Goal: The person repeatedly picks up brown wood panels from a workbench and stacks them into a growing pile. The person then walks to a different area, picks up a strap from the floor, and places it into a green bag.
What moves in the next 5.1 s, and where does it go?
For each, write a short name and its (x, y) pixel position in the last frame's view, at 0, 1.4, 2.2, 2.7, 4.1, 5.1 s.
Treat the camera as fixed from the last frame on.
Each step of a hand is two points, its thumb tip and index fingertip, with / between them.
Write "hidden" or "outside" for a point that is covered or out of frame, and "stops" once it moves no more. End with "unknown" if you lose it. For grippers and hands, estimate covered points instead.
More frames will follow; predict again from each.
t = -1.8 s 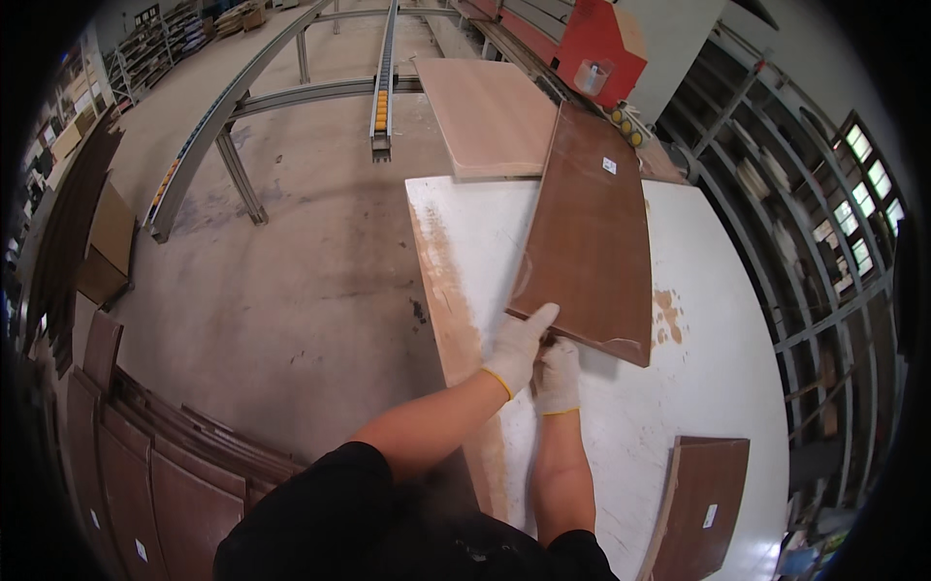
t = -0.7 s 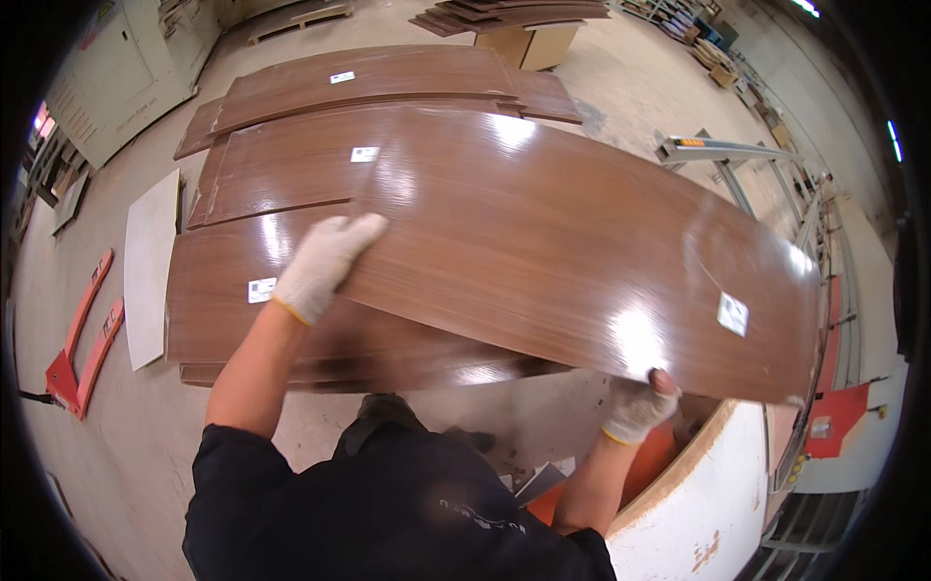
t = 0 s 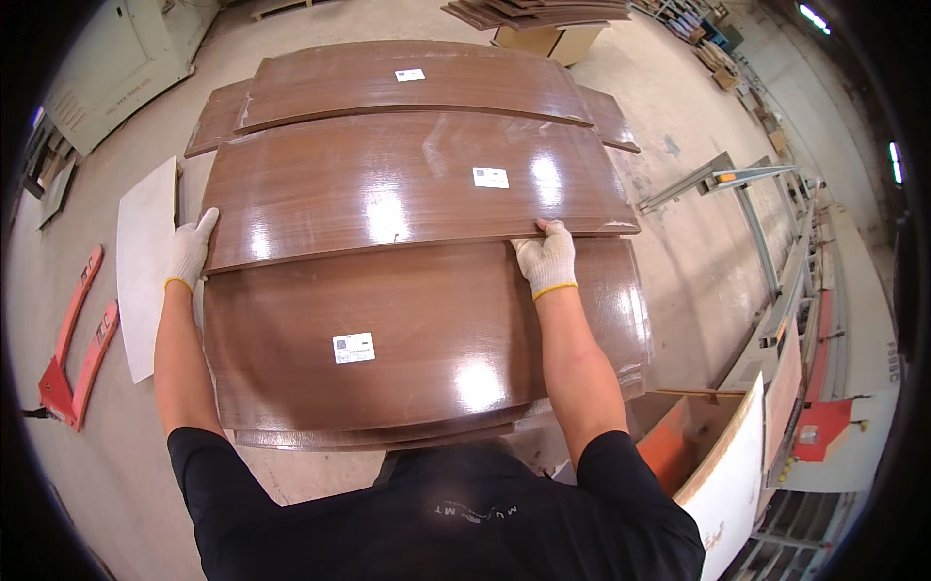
long brown wood panel: (422, 182) (610, 175) stops
wide brown wood panel: hidden (811, 410) (811, 410) (782, 469) (740, 437) (488, 357)
left hand: (215, 209)/(207, 237) (671, 237)/(672, 222) (714, 450)/(720, 440) (712, 451)/(720, 441) (721, 410)/(722, 398) (207, 285)/(180, 276)
right hand: (542, 219)/(540, 211) (688, 519)/(687, 515) (731, 499)/(731, 495) (746, 492)/(744, 492) (737, 490)/(741, 472) (564, 413)/(548, 425)

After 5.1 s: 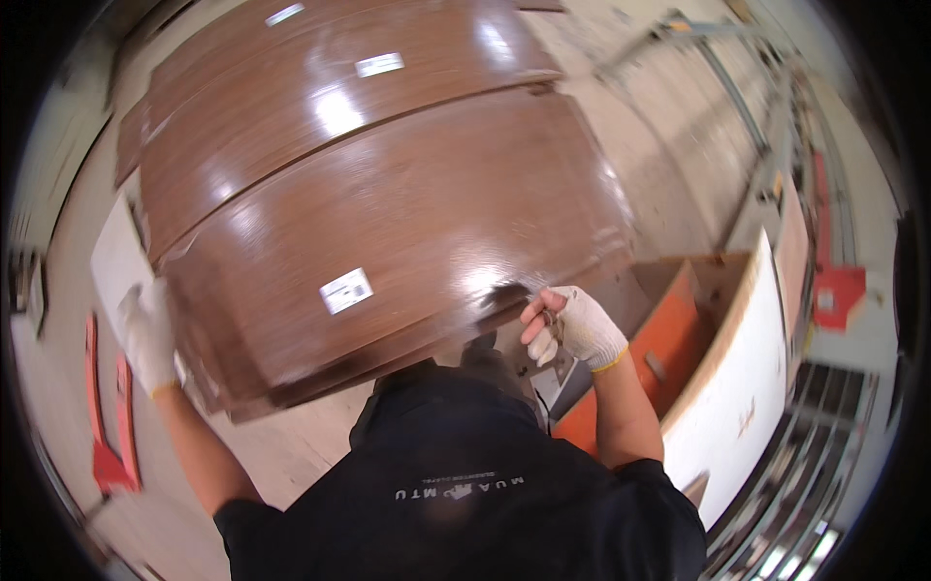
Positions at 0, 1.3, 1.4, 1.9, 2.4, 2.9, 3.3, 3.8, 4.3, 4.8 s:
wide brown wood panel: (393, 247) (387, 271) stops
square brown wood panel: hidden (622, 503) (624, 494) (620, 489) (595, 481) (470, 286) (298, 94) (228, 68) (235, 67) (288, 67)
left hand: (158, 287)/(137, 292) (574, 474)/(573, 449) (579, 486)/(574, 464) (593, 484)/(583, 467) (549, 463)/(556, 443) (316, 355)/(316, 255) (185, 184)/(192, 150) (143, 122)/(144, 123) (159, 131)/(152, 152) (209, 128)/(199, 160)
right hand: (537, 294)/(524, 312) (564, 557)/(573, 568) (547, 551)/(566, 557) (639, 524)/(636, 526) (616, 527)/(615, 522) (651, 340)/(652, 322) (425, 53)/(452, 49) (312, 14)/(338, 12) (304, 36)/(330, 16) (384, 20)/(410, 28)

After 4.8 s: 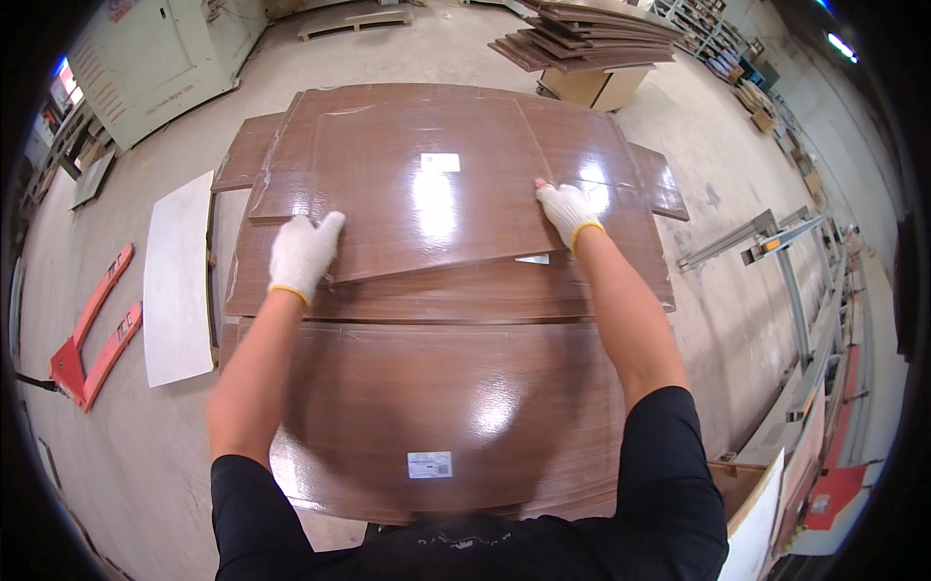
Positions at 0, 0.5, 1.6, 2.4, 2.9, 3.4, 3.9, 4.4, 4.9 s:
square brown wood panel: (432, 186) (547, 196) (530, 152) (538, 151) (568, 143) stops
square brown wood panel: (284, 160) (284, 160) (339, 142) (360, 143) (376, 148) stops
long brown wood panel: hidden hidden hidden hidden hidden (769, 557) (747, 567) (756, 554) (727, 492)
left hand: (336, 214)/(310, 234) (547, 273)/(540, 225) (445, 195)/(432, 158) (280, 157)/(241, 169) (277, 170)/(270, 150) unknown
right hand: (538, 183)/(555, 197) (633, 200)/(635, 215) (631, 161)/(636, 170) (630, 174)/(646, 182) (617, 258)/(619, 248) outside outside (693, 573)/(700, 568) (747, 546)/(748, 531)

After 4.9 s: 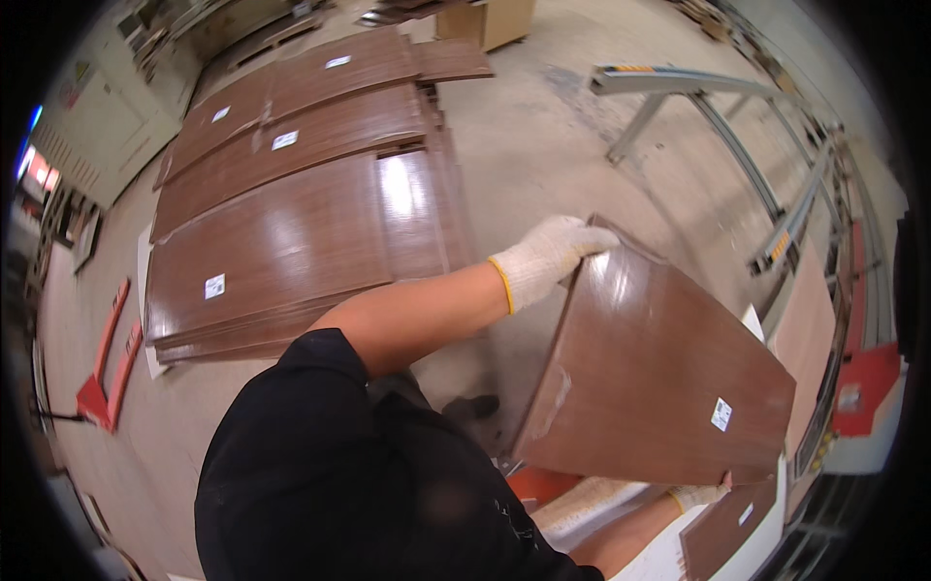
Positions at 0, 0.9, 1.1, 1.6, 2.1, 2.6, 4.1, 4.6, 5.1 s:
long brown wood panel: (662, 378) (236, 211) (241, 202) (254, 221) (259, 111) (277, 91) (284, 84) stops
square brown wood panel: hidden hidden hidden hidden hidden hidden (826, 432) (818, 420) (804, 458)
left hand: (612, 247)/(611, 256) (138, 270)/(143, 293) (143, 261)/(146, 284) (147, 264)/(150, 287) (183, 235)/(180, 229) (218, 242)/(199, 228) (747, 424)/(760, 403) (791, 421)/(794, 406) (726, 510)/(734, 505)
right hand: (732, 466)/(732, 443) (264, 229)/(276, 214) (268, 223)/(280, 208) (266, 243)/(277, 230) (270, 103)/(279, 95) (289, 77)/(298, 71) (608, 553)/(625, 561) (597, 560)/(606, 562) (704, 563)/(717, 561)

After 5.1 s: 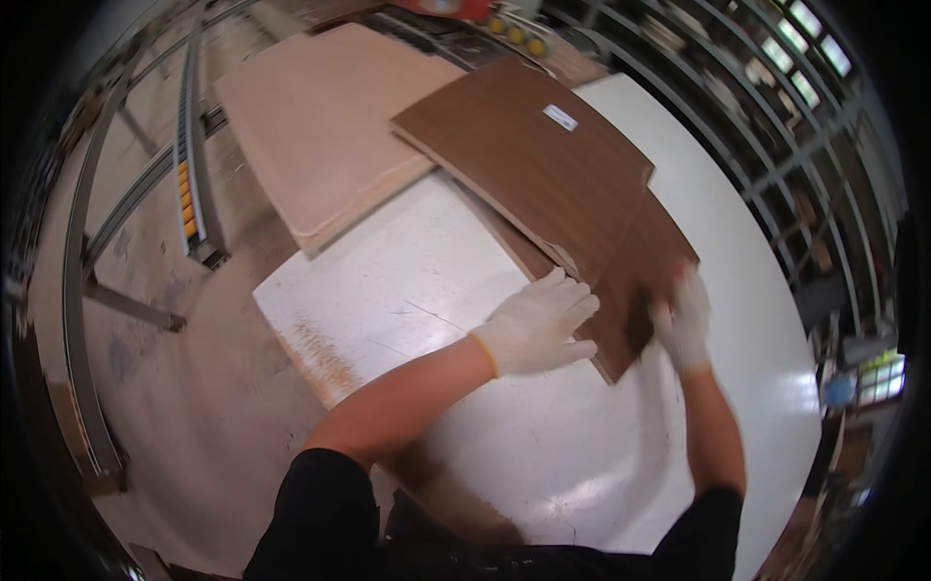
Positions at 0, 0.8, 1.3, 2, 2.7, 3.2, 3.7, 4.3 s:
square brown wood panel: (640, 283) (640, 283) (637, 379) (491, 571) hidden hidden hidden hidden
square brown wood panel: (531, 160) (551, 203) (576, 251) (554, 441) outside hidden hidden hidden
left hand: (588, 329)/(583, 299) (485, 272)/(465, 235) (491, 251)/(454, 214) (508, 531)/(495, 504) outside unknown
right hand: (662, 295)/(666, 272) (647, 187)/(661, 191) (648, 219)/(660, 225) (649, 293)/(658, 285) (586, 479)/(571, 446) outside outside outside

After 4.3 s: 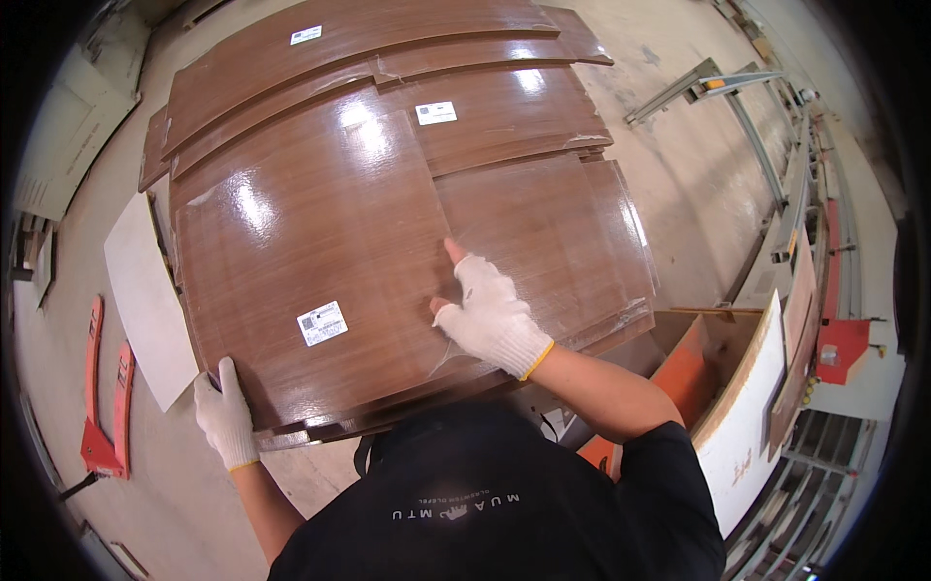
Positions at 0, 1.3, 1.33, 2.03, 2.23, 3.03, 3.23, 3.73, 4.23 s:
square brown wood panel: hidden (355, 276) (344, 271) (305, 248) (329, 224) hidden hidden hidden (373, 318)
square brown wood panel: (313, 261) (563, 212) (561, 212) (577, 206) (592, 203) hidden hidden hidden (619, 241)
long brown wood panel: (793, 349) (793, 349) (793, 349) (793, 349) (793, 349) (792, 382) (790, 384) (759, 379) (737, 341)
left hand: (222, 363)/(219, 383) (400, 282)/(356, 283) (363, 292)/(318, 291) (422, 270)/(394, 231) (441, 256)/(413, 216) (731, 291)/(736, 265) (753, 352)/(760, 337) (770, 377)/(768, 372) (767, 303)/(766, 300)
right hand: (441, 305)/(461, 249) (650, 191)/(648, 185) (646, 189)/(644, 182) (628, 195)/(637, 183) (626, 203)/(627, 193) (762, 427)/(761, 425) (765, 417)/(764, 418) (734, 384)/(734, 376) (772, 401)/(772, 388)

